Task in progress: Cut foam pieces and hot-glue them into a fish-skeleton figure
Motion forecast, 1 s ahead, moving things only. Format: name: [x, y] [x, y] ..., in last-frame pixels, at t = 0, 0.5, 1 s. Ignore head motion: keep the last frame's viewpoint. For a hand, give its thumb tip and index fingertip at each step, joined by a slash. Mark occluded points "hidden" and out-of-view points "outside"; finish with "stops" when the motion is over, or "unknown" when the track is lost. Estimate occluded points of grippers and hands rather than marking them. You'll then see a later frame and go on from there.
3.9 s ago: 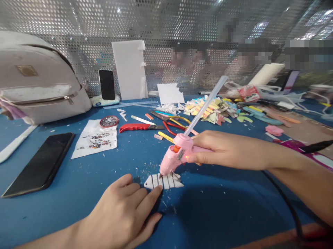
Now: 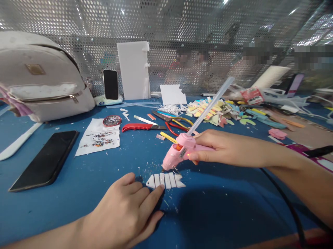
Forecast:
right hand: [187, 160]/[182, 164] [189, 159]/[175, 163] [190, 160]/[180, 166]

